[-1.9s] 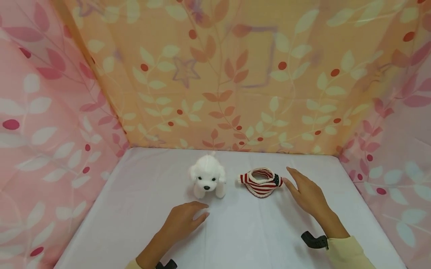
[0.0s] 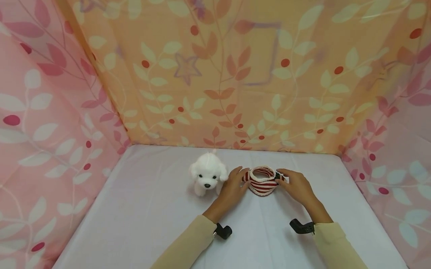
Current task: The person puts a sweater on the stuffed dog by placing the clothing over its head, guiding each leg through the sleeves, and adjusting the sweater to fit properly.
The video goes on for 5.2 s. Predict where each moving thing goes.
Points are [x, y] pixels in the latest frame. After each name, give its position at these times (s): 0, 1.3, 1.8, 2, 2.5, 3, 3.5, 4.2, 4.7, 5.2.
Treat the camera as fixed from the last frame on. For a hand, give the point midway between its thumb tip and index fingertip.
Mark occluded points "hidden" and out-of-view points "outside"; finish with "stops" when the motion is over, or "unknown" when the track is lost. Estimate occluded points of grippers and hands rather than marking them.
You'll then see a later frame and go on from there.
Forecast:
red and white striped sweater: [263, 182] [264, 183] [267, 179] [268, 177] [262, 174] [243, 167] [222, 160] [211, 158] [207, 161] [208, 161]
left hand: [249, 177] [255, 177] [258, 173] [260, 171] [254, 167] [234, 160] [211, 154] [189, 151] [186, 154] [180, 148]
right hand: [276, 176] [277, 177] [281, 172] [282, 169] [276, 167] [254, 160] [236, 151] [229, 148] [225, 151] [232, 147]

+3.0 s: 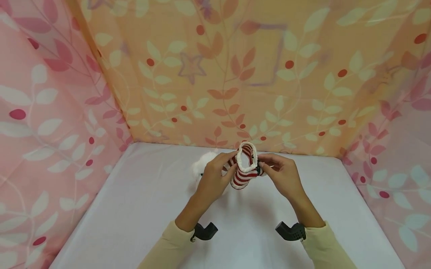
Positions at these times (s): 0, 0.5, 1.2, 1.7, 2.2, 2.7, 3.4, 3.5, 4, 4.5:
red and white striped sweater: [245, 167] [225, 159] [214, 157] [210, 160] [210, 160] stops
left hand: [237, 160] [214, 153] [192, 149] [189, 152] [184, 146] [186, 160] [193, 163] [193, 164] [192, 167] [193, 169]
right hand: [257, 160] [239, 151] [232, 148] [228, 151] [235, 147] [235, 164] [228, 165] [227, 165] [229, 169] [230, 172]

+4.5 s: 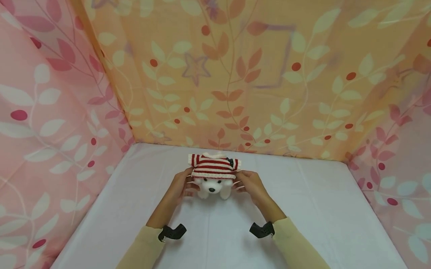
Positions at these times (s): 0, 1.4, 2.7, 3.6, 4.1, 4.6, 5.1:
red and white striped sweater: [214, 167] [212, 175] [211, 176] [212, 179] [213, 185] [213, 188] [215, 192]
white stuffed dog: [213, 185] [213, 185] [213, 185] [213, 185] [221, 179] [218, 180] [219, 182]
left hand: [196, 171] [191, 181] [181, 165] [211, 163] [213, 173] [213, 176] [212, 177]
right hand: [233, 175] [229, 194] [237, 170] [218, 166] [217, 174] stops

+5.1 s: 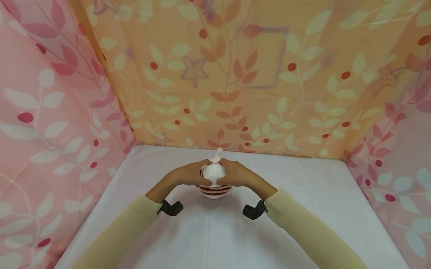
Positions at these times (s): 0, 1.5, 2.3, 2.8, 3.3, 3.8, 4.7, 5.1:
white stuffed dog: [214, 174] [215, 172] [214, 172] [214, 172] [214, 172] [215, 170] [213, 164] [213, 165]
left hand: [212, 176] [208, 173] [203, 174] [203, 177] [204, 178] [204, 176] [204, 186] [216, 192]
right hand: [216, 175] [225, 174] [228, 175] [227, 177] [227, 178] [228, 175] [218, 163] [213, 167]

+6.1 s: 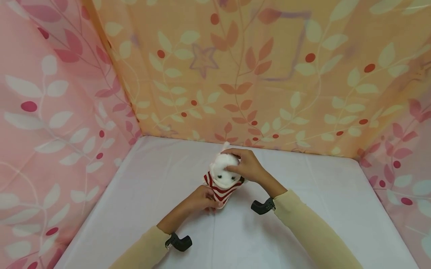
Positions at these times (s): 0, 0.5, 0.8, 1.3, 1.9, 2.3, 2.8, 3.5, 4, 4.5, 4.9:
red and white striped sweater: [222, 191] [220, 190] [220, 187] [222, 187] [225, 189] [225, 187] [234, 178] [245, 187] [248, 184] [250, 180] [250, 179]
white stuffed dog: [224, 171] [225, 171] [225, 171] [225, 170] [226, 170] [226, 169] [235, 168] [246, 193] [249, 200] stops
left hand: [220, 208] [215, 202] [215, 195] [208, 183] [212, 176] [216, 176] [226, 180] [234, 201] [235, 200] [235, 192] [237, 189]
right hand: [222, 162] [224, 159] [223, 160] [234, 156] [242, 175] [236, 178] [243, 181] [256, 205] [262, 206] [261, 202] [260, 201]

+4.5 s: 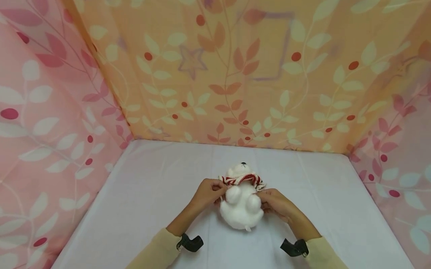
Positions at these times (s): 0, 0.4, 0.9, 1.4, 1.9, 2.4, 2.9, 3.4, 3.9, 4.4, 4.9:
red and white striped sweater: [242, 179] [242, 178] [242, 178] [241, 180] [236, 179] [238, 179] [235, 179] [234, 180] [233, 180] stops
left hand: [228, 192] [229, 189] [227, 184] [227, 185] [227, 186] [227, 183] [230, 186] [228, 185] [233, 192] [235, 192] [231, 193]
right hand: [253, 200] [253, 199] [253, 199] [257, 195] [238, 187] [234, 182] [235, 180] [234, 182] [237, 182] [238, 182] [239, 186]

